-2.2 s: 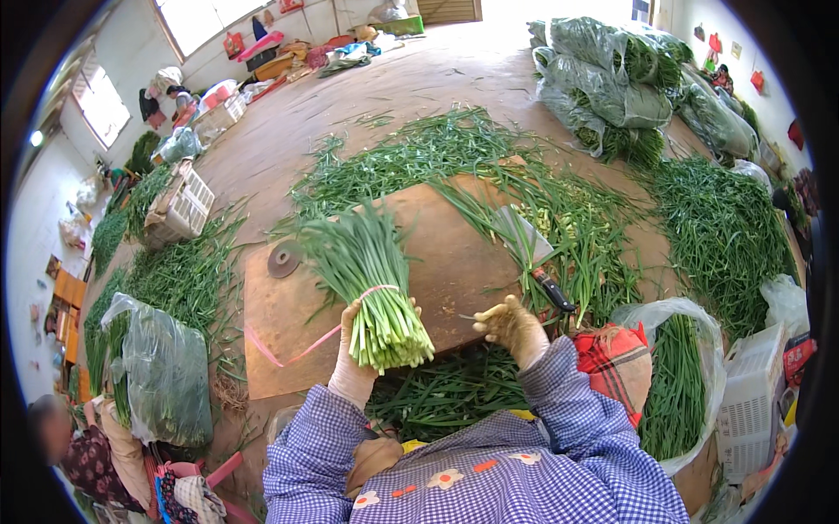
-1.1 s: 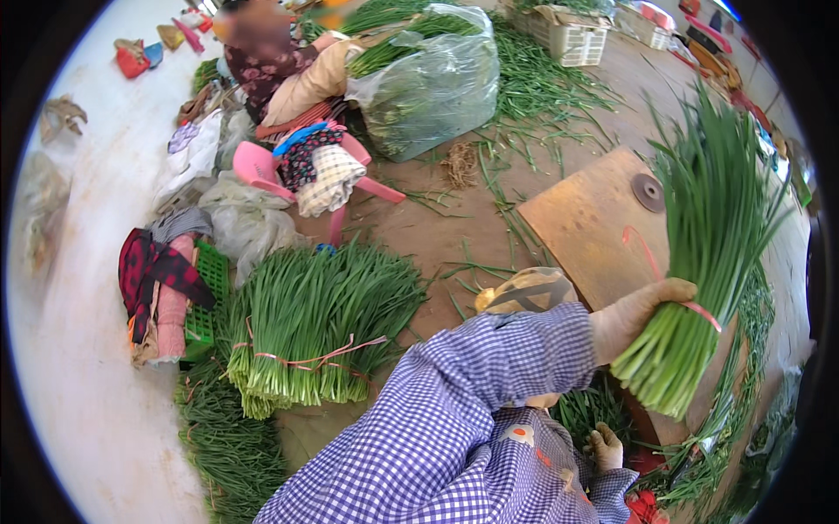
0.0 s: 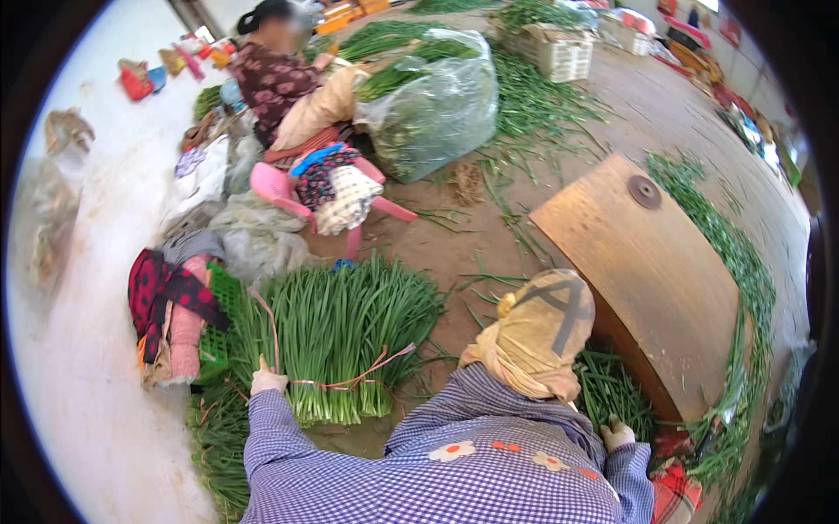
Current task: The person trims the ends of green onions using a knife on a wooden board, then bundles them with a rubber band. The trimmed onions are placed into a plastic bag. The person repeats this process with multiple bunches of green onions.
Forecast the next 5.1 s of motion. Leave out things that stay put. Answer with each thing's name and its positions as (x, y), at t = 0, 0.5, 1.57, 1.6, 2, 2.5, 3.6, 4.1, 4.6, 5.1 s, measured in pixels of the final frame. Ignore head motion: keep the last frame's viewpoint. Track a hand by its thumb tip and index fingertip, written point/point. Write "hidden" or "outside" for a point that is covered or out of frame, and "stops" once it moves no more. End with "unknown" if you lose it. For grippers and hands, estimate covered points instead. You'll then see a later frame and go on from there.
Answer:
left hand: (282, 381)/(257, 357) (359, 259)/(355, 232) outside outside outside outside outside outside outside (663, 522)/(681, 515)
right hand: (602, 430)/(614, 418) (622, 433)/(645, 409) outside outside outside outside outside outside outside outside

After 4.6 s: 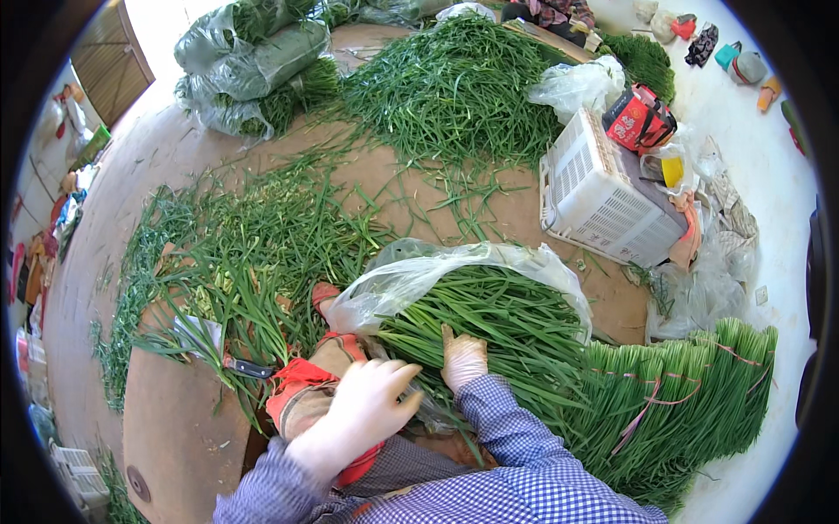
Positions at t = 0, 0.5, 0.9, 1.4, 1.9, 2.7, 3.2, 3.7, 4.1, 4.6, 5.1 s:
untied bunch of green onions: (475, 338) (474, 344) (499, 299) (488, 299) (462, 311) (454, 325) (458, 351) (459, 342) (460, 351) (430, 407) (364, 460)
open clear plastic bag of green onions: (459, 321) (453, 322) (465, 301) (468, 313) (457, 307) stops
left hand: (418, 395)/(418, 371) (393, 284)/(378, 252) (311, 238)/(289, 229) (384, 316)/(378, 312) (367, 291)/(393, 287) (367, 285)/(403, 288) (352, 287)/(398, 295) (371, 288)/(412, 297) (366, 291)/(409, 299) (325, 391)/(352, 352) (271, 496)/(289, 472)
right hand: (450, 359)/(450, 326) (449, 369)/(446, 342) (490, 330)/(510, 281) (494, 332)/(512, 285) (472, 362)/(487, 314) (438, 310)/(461, 253) (404, 392)/(400, 345) (393, 373)/(421, 302) (386, 391)/(395, 319) (358, 457)/(350, 409) outside

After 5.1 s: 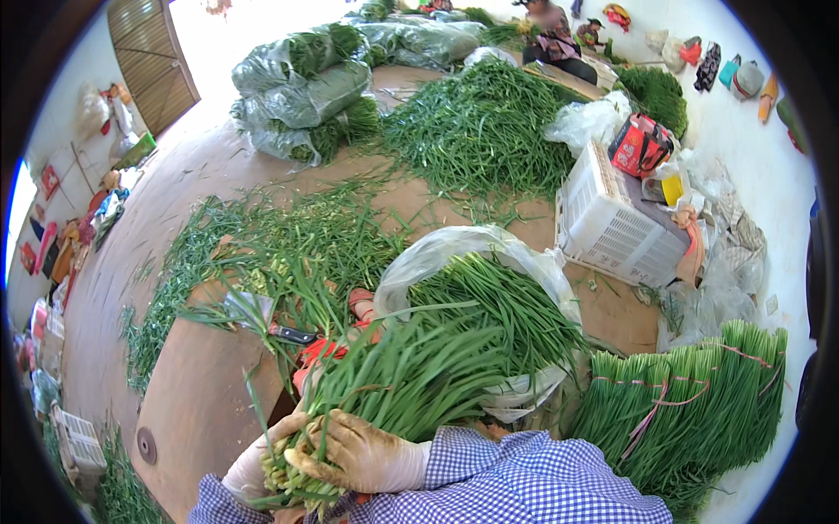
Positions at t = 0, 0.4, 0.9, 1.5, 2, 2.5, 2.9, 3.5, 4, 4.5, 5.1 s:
untied bunch of green onions: (383, 393) (163, 376) (201, 383) (209, 392) (218, 375) (161, 330) (158, 338) (210, 398) (209, 388) (209, 381) (201, 393)
left hand: (295, 418)/(314, 406) (171, 480)/(163, 449) (229, 426)/(214, 414) (155, 426)/(174, 437) (205, 371)/(219, 368) (198, 381)/(173, 349) (194, 376)/(189, 360) (215, 388)/(225, 385) (214, 384)/(223, 383) (196, 384)/(139, 360) (259, 404)/(238, 363)
right hand: (327, 470)/(289, 452) (181, 501)/(155, 516) (288, 432)/(236, 424) (221, 330)/(248, 332) (201, 369)/(214, 364) (191, 377)/(170, 339) (179, 371)/(176, 353) (190, 382)/(209, 356) (277, 406)/(237, 362) (267, 354)/(251, 334) (266, 307)/(269, 310)

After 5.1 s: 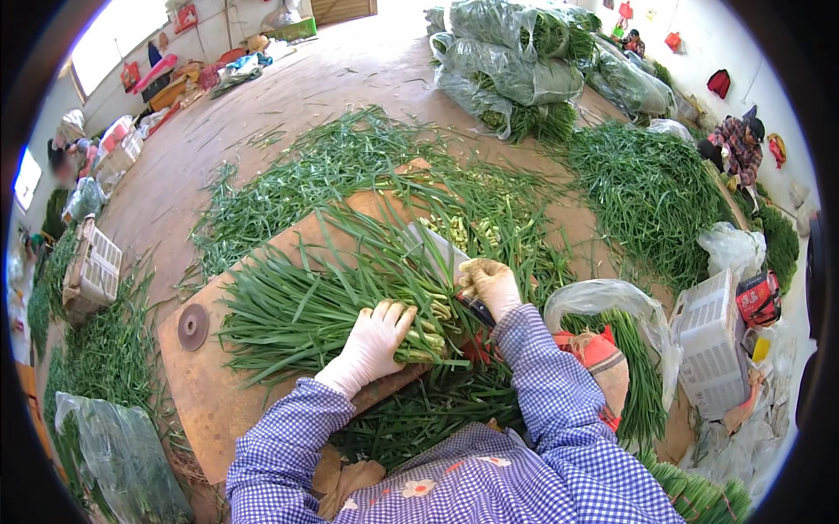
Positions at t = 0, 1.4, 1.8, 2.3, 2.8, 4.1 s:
untied bunch of green onions: (334, 314) (331, 312) (330, 320) (321, 330) (320, 329) (310, 311)
cleaver with dark handle: (448, 265) (489, 251) (497, 295) (465, 320) (450, 306) (453, 253)
left hand: (405, 360)/(411, 308) (420, 314)/(397, 272) (426, 312)/(398, 289) (431, 315)/(402, 288) (433, 314)/(405, 291) (358, 379)/(390, 341)
right hand: (466, 266)/(461, 268) (499, 285)/(518, 255) (493, 343)/(492, 326) (483, 354)/(489, 349) (468, 335)/(476, 340) (474, 280)/(486, 265)

